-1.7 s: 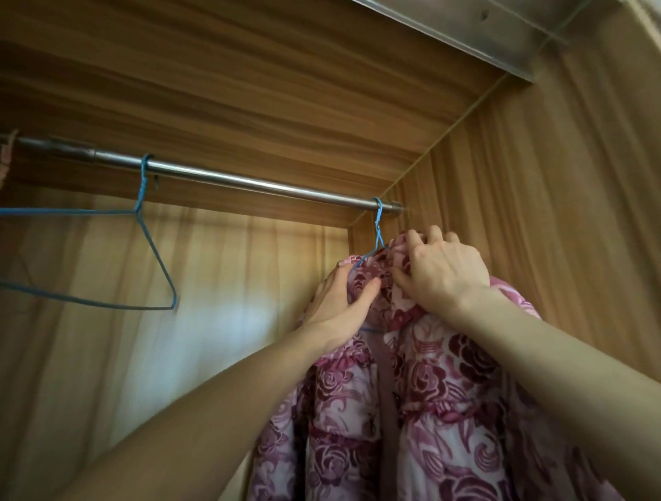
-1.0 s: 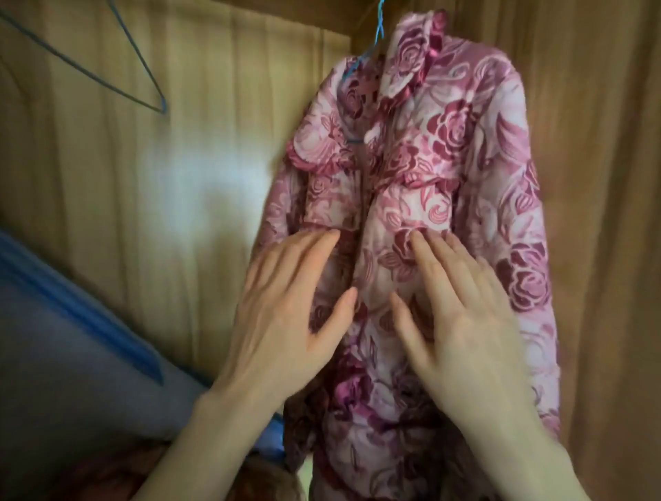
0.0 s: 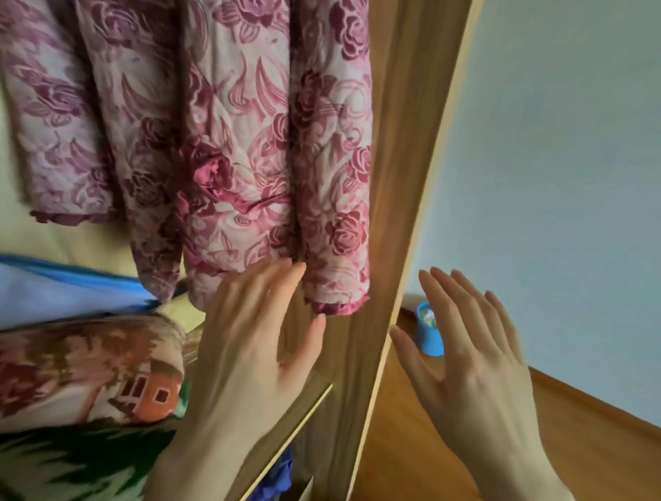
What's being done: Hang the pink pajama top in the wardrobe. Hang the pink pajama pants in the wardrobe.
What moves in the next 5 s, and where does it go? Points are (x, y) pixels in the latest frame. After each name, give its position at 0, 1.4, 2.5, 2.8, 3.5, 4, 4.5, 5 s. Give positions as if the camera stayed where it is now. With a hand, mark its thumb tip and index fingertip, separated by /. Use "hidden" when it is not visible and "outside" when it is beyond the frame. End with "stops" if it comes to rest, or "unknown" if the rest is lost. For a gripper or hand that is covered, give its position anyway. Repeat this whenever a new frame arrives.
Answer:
left hand: (315, 314)/(300, 266) outside outside outside outside outside unknown

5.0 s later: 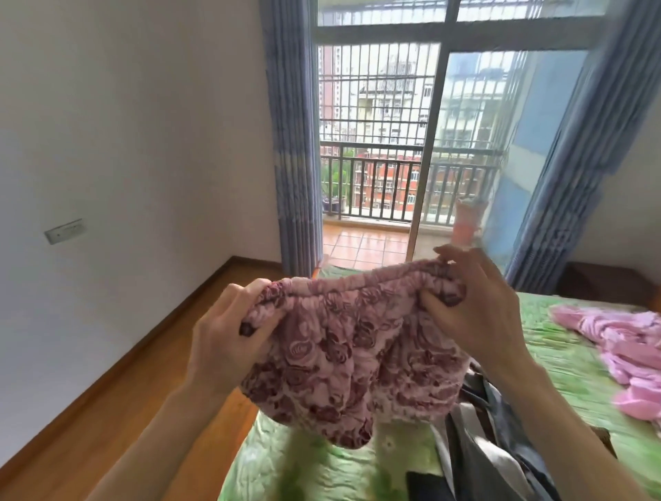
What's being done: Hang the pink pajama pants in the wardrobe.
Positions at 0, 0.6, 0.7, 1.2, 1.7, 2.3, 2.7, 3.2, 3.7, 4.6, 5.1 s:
pink floral pajama pants: (351, 351) (271, 439) (247, 458) outside hidden hidden hidden hidden hidden hidden hidden
left hand: (283, 314)/(265, 285) (115, 413)/(38, 380) (30, 468)/outside unknown
right hand: (422, 295)/(439, 251) (316, 309)/(328, 268) (289, 306)/(299, 273) outside unknown

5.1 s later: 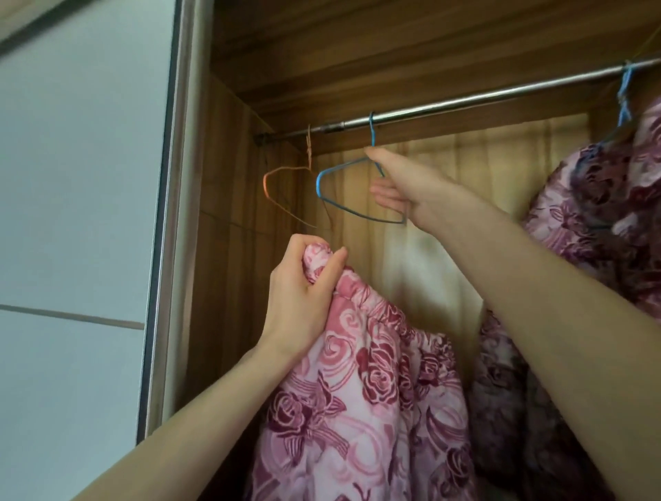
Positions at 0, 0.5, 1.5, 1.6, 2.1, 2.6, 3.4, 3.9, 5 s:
pink floral pajama pants: (367, 403) (355, 405) (331, 466) (332, 465) (313, 483) (280, 499) outside (272, 500) outside
blue wire hanger: (359, 181) (368, 181) (465, 328) (462, 333) (477, 392) (444, 385) (402, 356) (384, 296) (335, 322)
left hand: (340, 250)/(328, 253) (337, 255)/(327, 260) (336, 305)/(331, 296) (326, 305)/(321, 294) (290, 320)/(291, 298) (295, 341)/(298, 321) (322, 352)/(294, 370) (292, 321)/(277, 352) (260, 355)/(240, 393)
right hand: (361, 147)/(379, 165) (349, 155)/(345, 160) (441, 264)/(425, 281) (446, 271)/(429, 289) (466, 332)/(447, 350) (427, 353)/(416, 354) (471, 272)/(427, 287) (434, 348)/(418, 342) (513, 379)/(509, 368)

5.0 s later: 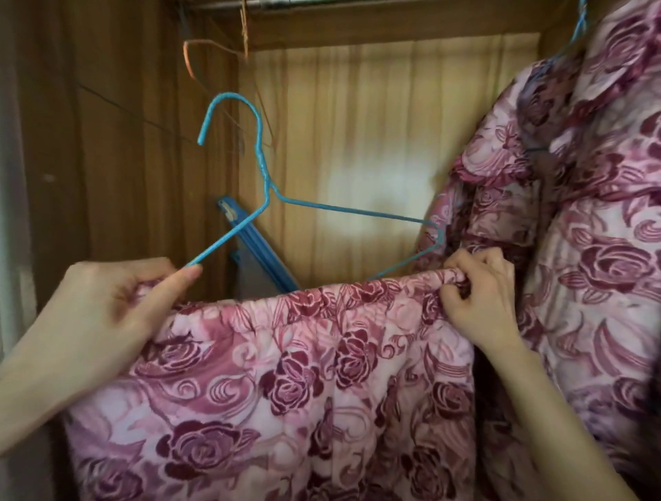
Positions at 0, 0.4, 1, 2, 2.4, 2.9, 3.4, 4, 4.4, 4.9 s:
pink floral pajama pants: (299, 403) (317, 407) (304, 418) (372, 358) (403, 285) (437, 243) (478, 205) (528, 195) (521, 199) (517, 194)
blue wire hanger: (284, 232) (288, 242) (295, 257) (365, 150) (400, 63) (449, 29) outside outside (486, 19) (469, 33)
right hand: (449, 284)/(445, 275) (454, 270)/(447, 264) (386, 262)/(427, 295) (468, 255)/(475, 220) (499, 107)/(503, 84) (529, 71)/(516, 17) (582, 15)/outside outside (550, 30)/(543, 19) (495, 54)/(526, 36)

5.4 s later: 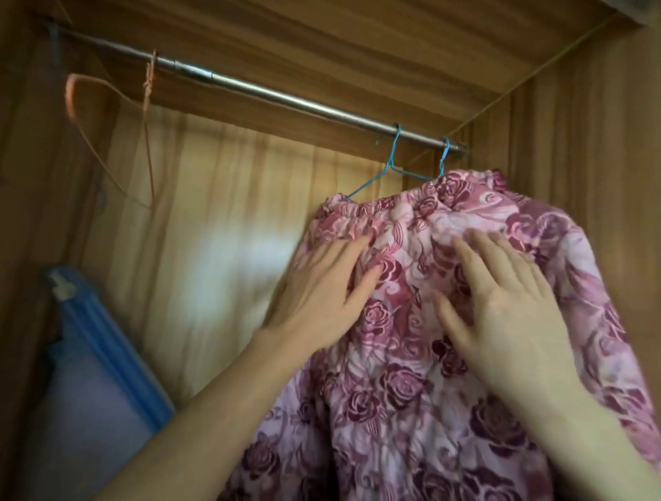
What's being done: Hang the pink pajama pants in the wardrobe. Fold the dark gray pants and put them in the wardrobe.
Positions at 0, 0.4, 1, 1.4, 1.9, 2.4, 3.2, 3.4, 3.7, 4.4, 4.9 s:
left hand: (376, 265)/(368, 239) (299, 461)/(284, 395) unknown
right hand: (440, 295)/(463, 243) (370, 476)/(393, 415) outside unknown

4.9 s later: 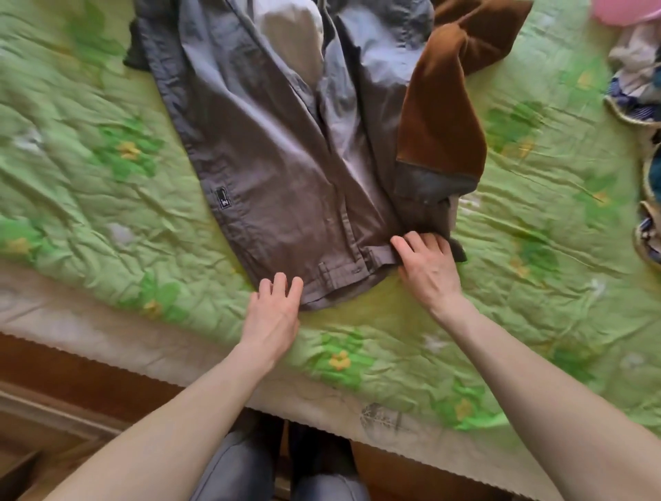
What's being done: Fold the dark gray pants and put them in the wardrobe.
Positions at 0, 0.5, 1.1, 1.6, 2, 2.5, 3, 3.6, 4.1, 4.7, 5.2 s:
dark gray pants: (305, 176) (294, 166) (1, 19) hidden hidden hidden hidden hidden hidden hidden hidden
left hand: (276, 328)/(287, 292) (208, 366)/(233, 332) outside unknown
right hand: (405, 266)/(401, 245) (425, 291)/(410, 277) (366, 236)/(375, 233) unknown

